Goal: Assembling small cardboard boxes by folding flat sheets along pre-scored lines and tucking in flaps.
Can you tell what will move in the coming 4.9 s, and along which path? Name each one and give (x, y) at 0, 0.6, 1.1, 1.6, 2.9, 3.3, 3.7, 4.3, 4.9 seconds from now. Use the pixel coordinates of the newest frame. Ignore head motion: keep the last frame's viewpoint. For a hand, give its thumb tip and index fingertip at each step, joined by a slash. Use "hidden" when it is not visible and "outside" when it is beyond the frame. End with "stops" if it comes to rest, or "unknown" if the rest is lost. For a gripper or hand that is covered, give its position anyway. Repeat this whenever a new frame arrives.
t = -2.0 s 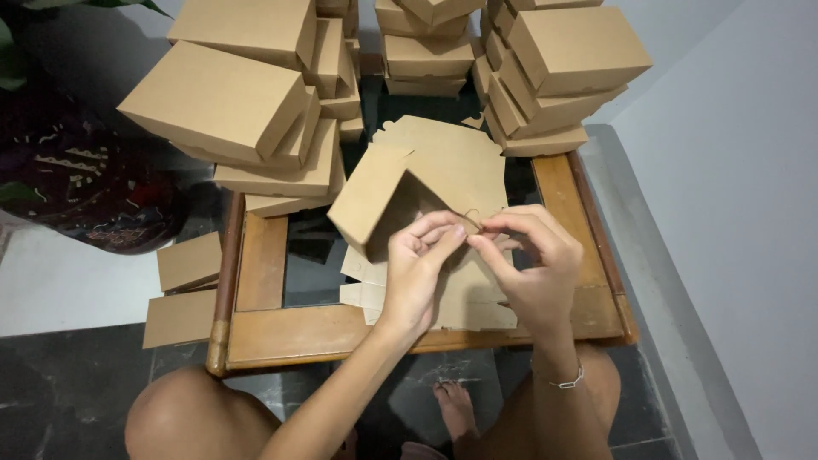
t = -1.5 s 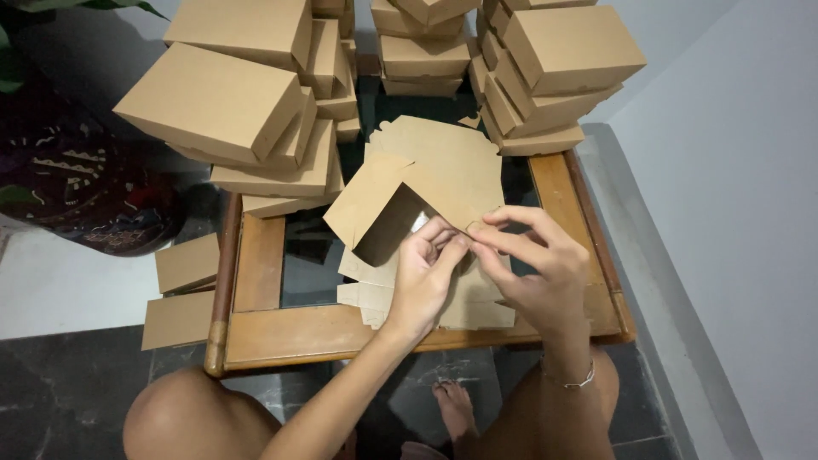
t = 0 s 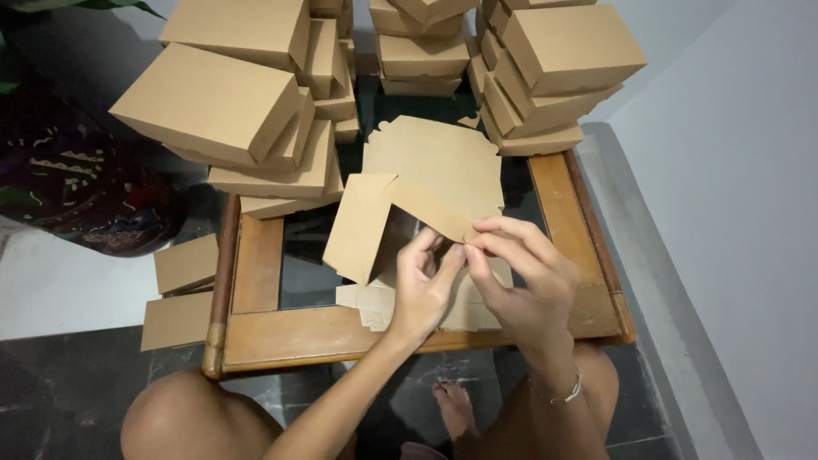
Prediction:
brown folding cardboard box: (399, 233) (419, 263) (457, 308) (421, 239) (435, 227) (443, 225) (447, 227) (418, 216) (418, 209)
left hand: (468, 249)/(475, 223) (474, 246)/(485, 225) (445, 236)/(431, 171) (387, 174)/(399, 160) (415, 152)/(418, 124) (426, 149)/(433, 119) (424, 146)/(436, 120) (384, 134)/(386, 126) (378, 139)/(381, 141)
right hand: (470, 238)/(472, 242) (506, 227)/(513, 211) (461, 206)/(454, 167) (413, 178)/(412, 168) (420, 149)/(423, 137) (433, 153)/(437, 140) (432, 152)/(437, 141) (425, 194)/(422, 171) (459, 176)/(489, 130)

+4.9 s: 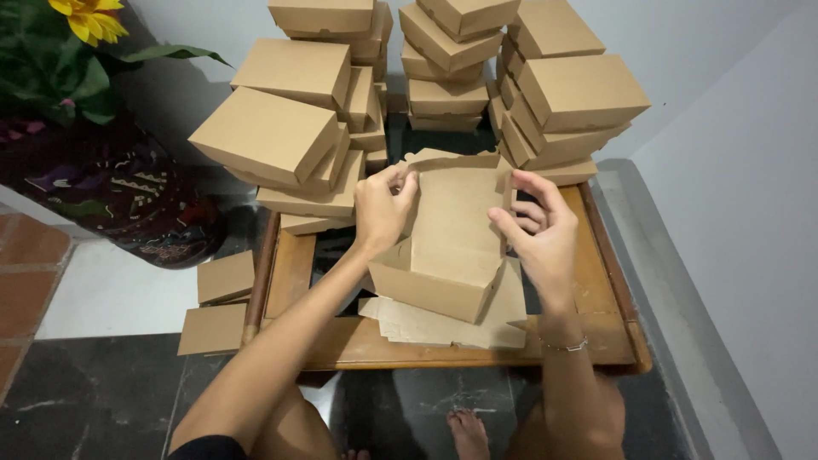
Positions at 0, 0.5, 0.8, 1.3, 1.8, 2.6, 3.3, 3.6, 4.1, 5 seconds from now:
brown folding cardboard box: (447, 240) (454, 243) (459, 239) (468, 239) (469, 237) (455, 240) (455, 233) (470, 241) (500, 238) (505, 198)
left hand: (414, 178)/(416, 180) (420, 183)/(421, 197) (433, 181)/(430, 187) (409, 151)/(438, 148) (420, 155)/(440, 147) (416, 173)/(426, 167) (404, 169)/(411, 155) (434, 170)/(434, 157) (438, 170)/(444, 141) (515, 219)/(509, 179)
right hand: (487, 212)/(515, 172) (497, 215)/(518, 184) (502, 213)/(525, 183) (523, 204)/(543, 176) (524, 199)/(541, 177) (501, 216)/(524, 185) (501, 219)/(524, 192) (536, 206)/(551, 191) (583, 192)/(585, 182) (525, 209)/(558, 204)

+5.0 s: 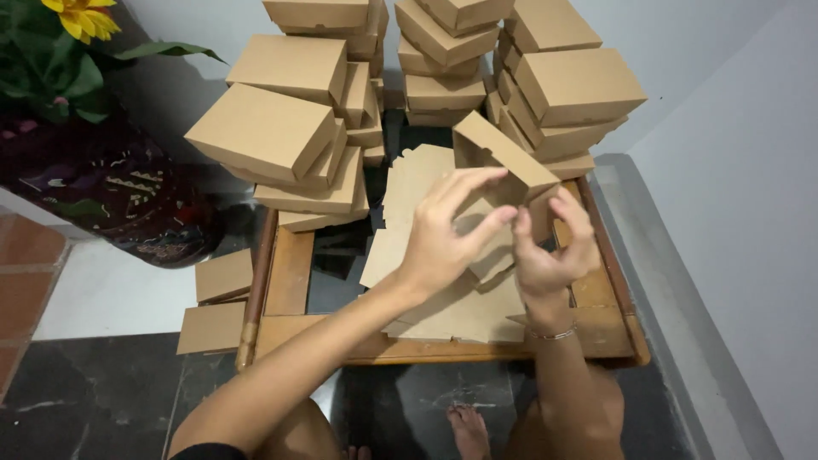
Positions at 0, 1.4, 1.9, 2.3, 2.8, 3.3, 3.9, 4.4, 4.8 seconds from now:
brown folding cardboard box: (502, 192) (456, 184) (455, 183) (441, 192) (440, 192) (440, 193) (441, 189) stops
left hand: (513, 212)/(507, 172) (469, 190)/(470, 186) (467, 194)/(471, 193) (474, 201)/(478, 202) (473, 201)/(478, 203) (466, 196)/(480, 201) (469, 201)/(481, 212) (470, 197)/(478, 198) (472, 198)/(478, 198)
right hand: (522, 202)/(555, 197) (491, 201)/(500, 194) (488, 205)/(495, 197) (493, 206)/(497, 202) (492, 206)/(495, 201) (489, 210)/(493, 203) (477, 226)/(489, 213) (483, 218)/(494, 208) (481, 220)/(491, 211)

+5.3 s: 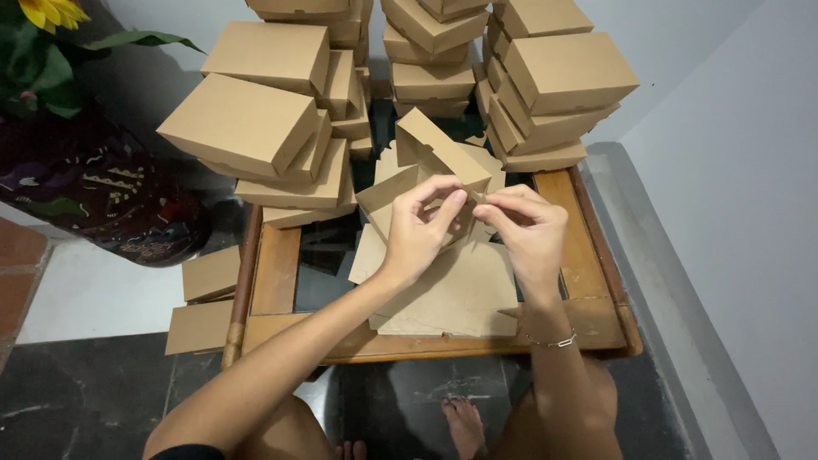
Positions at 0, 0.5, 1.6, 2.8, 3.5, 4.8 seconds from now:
brown folding cardboard box: (426, 181) (422, 182) (425, 190) (422, 179) (440, 184) (434, 213)
left hand: (462, 194)/(468, 188) (464, 197)/(462, 187) (466, 198)/(471, 188) (454, 186)/(458, 185) (466, 193)/(470, 178) (476, 204)/(479, 194)
right hand: (473, 207)/(483, 198) (471, 204)/(477, 195) (472, 205)/(480, 195) (474, 197)/(473, 191) (483, 196)/(509, 164) (492, 201)/(495, 196)

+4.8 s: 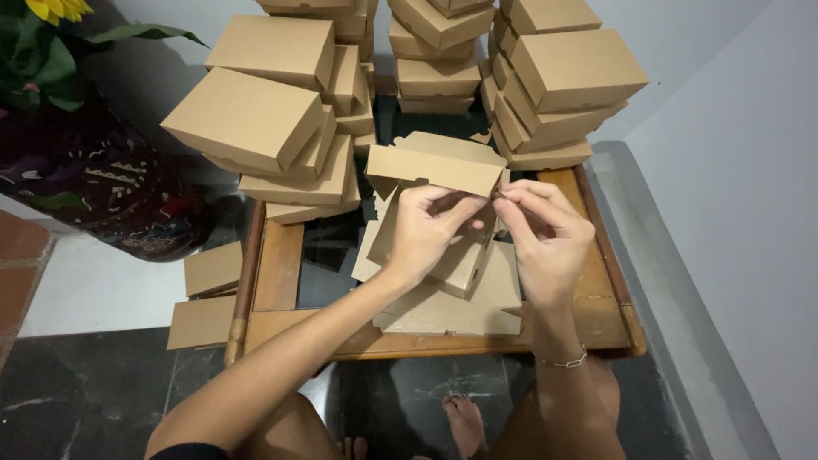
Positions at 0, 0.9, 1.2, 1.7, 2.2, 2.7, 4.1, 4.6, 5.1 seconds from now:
brown folding cardboard box: (438, 211) (440, 212) (442, 212) (498, 228) (448, 202) (447, 210) (452, 221) (469, 209) (465, 198)
left hand: (481, 202)/(484, 192) (482, 197)/(487, 184) (463, 184)/(469, 163) (484, 186)/(486, 143) (396, 152)/(385, 107) (397, 163)/(396, 115) (397, 181)/(411, 139) (428, 213)/(422, 136) (430, 296)/(419, 176)
right hand: (497, 199)/(500, 194) (482, 201)/(494, 196) (476, 197)/(499, 170) (539, 166)/(552, 156) (484, 137)/(480, 122) (507, 160)/(494, 154) (510, 180)/(507, 162) (530, 171)/(543, 138) (527, 175)/(527, 153)

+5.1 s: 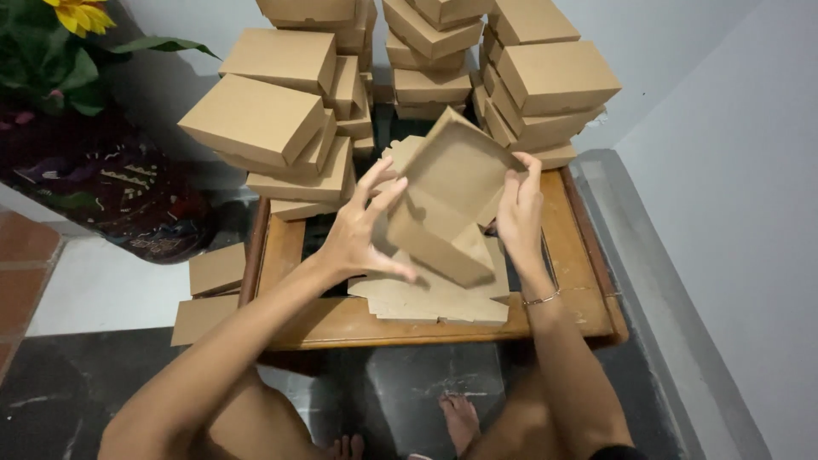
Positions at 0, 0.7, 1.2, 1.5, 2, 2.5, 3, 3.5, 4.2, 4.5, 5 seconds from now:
brown folding cardboard box: (454, 198) (428, 184) (421, 181) (431, 187) (446, 204) (444, 201) (441, 206) (434, 209) (422, 188) (422, 191) (426, 200)
left hand: (419, 285)/(409, 174) (428, 277)/(383, 218) (421, 247)/(372, 163) (425, 242)/(362, 151) (417, 252)/(380, 159) (413, 237)/(373, 152) (429, 268)/(398, 168) (417, 270)/(413, 175) (432, 246)/(409, 186) (429, 249)/(421, 191) (436, 222)/(432, 200)
right hand: (510, 176)/(510, 156) (492, 181)/(502, 152) (477, 195)/(476, 171) (464, 217)/(486, 179) (480, 242)/(508, 156) (464, 258)/(504, 156) (456, 263)/(501, 151) (450, 279)/(480, 162) (462, 230)/(470, 162) (458, 207)/(462, 169) (449, 205)/(461, 167)

